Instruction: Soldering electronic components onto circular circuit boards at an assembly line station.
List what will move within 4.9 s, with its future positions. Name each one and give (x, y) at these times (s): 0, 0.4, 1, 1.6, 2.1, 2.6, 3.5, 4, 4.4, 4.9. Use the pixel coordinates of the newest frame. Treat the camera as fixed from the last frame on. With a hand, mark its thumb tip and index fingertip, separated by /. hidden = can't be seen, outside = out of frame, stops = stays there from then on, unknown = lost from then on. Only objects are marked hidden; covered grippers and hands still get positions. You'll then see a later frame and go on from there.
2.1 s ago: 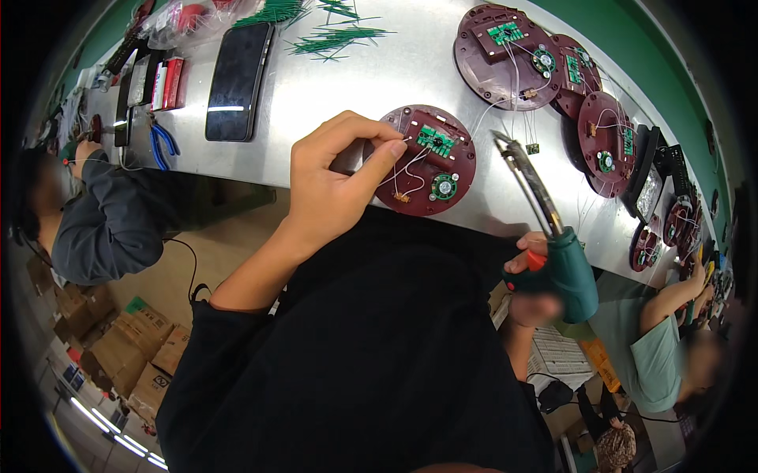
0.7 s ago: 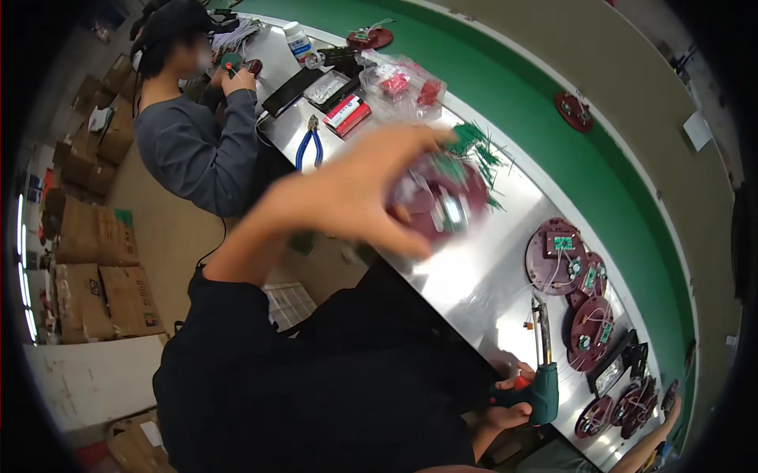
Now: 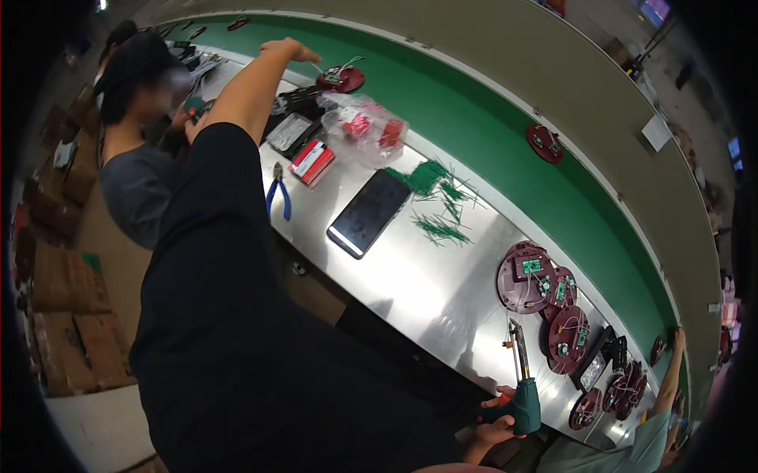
green soldering gun: (525, 401) (517, 403) (511, 409) (511, 401) (521, 413) (518, 426) (563, 405) (554, 390) (541, 381) (532, 387)
maroon circular circuit assembly: (340, 79) (340, 79) (364, 80) (509, 126) hidden hidden (538, 289) (440, 313) (448, 310) (448, 310)
maroon circular circuit assembly: (544, 143) (544, 143) (544, 143) (544, 143) (591, 177) (618, 251) (583, 309) stops
left hand: (322, 61)/(290, 44) (296, 70)/(288, 49) (362, 92)/(341, 70) (479, 129)/(497, 98) (579, 188)/(578, 152) (591, 257)/(609, 229) (502, 333)/(538, 245) (401, 321)/(458, 320) (434, 329)/(459, 295) (454, 277)/(465, 271)
right hand: (511, 422)/(513, 387) (501, 422)/(500, 390) (491, 430)/(493, 395) (494, 421)/(498, 388) (509, 430)/(505, 397) (504, 436)/(501, 408) (552, 430)/(542, 389) (544, 418)/(529, 373) (532, 406)/(509, 365) (524, 408)/(504, 371)

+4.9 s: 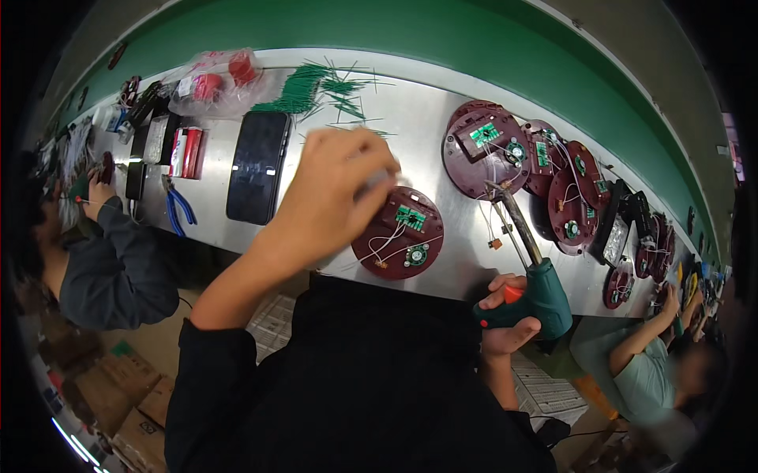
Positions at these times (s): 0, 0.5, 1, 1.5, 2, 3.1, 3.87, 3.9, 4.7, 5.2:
green soldering gun: (544, 293) (550, 282) (551, 282) (558, 280) (560, 280) (507, 304) (492, 307) (494, 307) (515, 298) (495, 301)
left hand: (383, 190)/(393, 176) (375, 133)/(372, 131) (389, 122)/(389, 116) (367, 123)/(376, 127) (358, 141)/(356, 96) (404, 218)/(407, 209) (405, 219)/(407, 208) (405, 219)/(407, 208) (397, 224)/(403, 210) (395, 218)/(399, 212)
right hand: (538, 329)/(506, 276) (551, 318)/(512, 273) (551, 317)/(512, 269) (562, 313)/(519, 272) (564, 313)/(522, 271) (493, 334)/(473, 303) (476, 334)/(468, 297) (478, 333)/(469, 296) (506, 335)/(481, 284) (476, 330)/(470, 298)

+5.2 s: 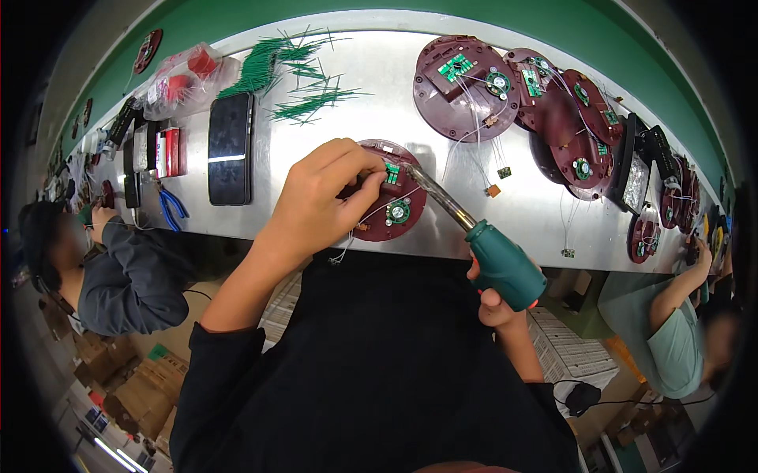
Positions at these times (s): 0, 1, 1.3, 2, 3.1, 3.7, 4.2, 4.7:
green soldering gun: (502, 260) (513, 261) (516, 264) (569, 255) (536, 305) (528, 302) (532, 305) (524, 305)
left hand: (377, 176)/(378, 169) (381, 177)/(378, 170) (381, 177)/(378, 170) (422, 191)/(435, 181) (432, 204)/(426, 199) (439, 204)/(427, 197) stops
right hand: (480, 296)/(476, 258) (485, 295)/(478, 256) (494, 307)/(481, 246) (571, 305)/(525, 236) (521, 349)/(501, 286) (516, 334)/(498, 289) (517, 334)/(499, 290) (501, 341)/(494, 289)

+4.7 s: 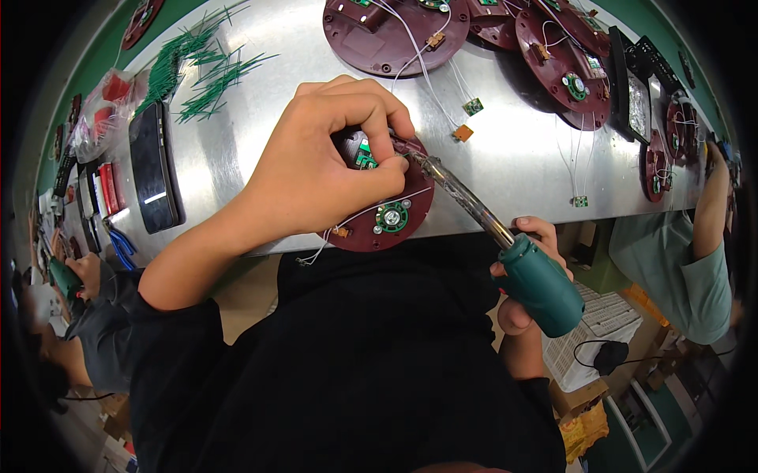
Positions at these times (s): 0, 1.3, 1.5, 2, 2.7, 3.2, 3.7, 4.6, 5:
green soldering gun: (537, 279) (615, 220) (602, 212) (593, 203) (599, 205) (593, 208) stops
maroon circular circuit assembly: (372, 188) (337, 232) (236, 169) hidden hidden hidden hidden hidden hidden
maroon circular circuit assembly: (142, 20) (142, 20) (142, 20) outside (327, 157) stops
left hand: (394, 169)/(374, 163) (344, 260)/(360, 193) (298, 185)/(285, 83) outside (364, 211)/(310, 118) (227, 17)/(216, 19) (226, 6)/(221, 8) (234, 10)/(230, 6) (250, 18)/(239, 21)
right hand: (515, 334)/(494, 263) (601, 259)/(565, 191) (588, 253)/(554, 191) (579, 242)/(547, 180) (582, 237)/(551, 182) (573, 243)/(542, 182) (566, 243)/(537, 181) (573, 243)/(545, 184) (572, 244)/(543, 185)

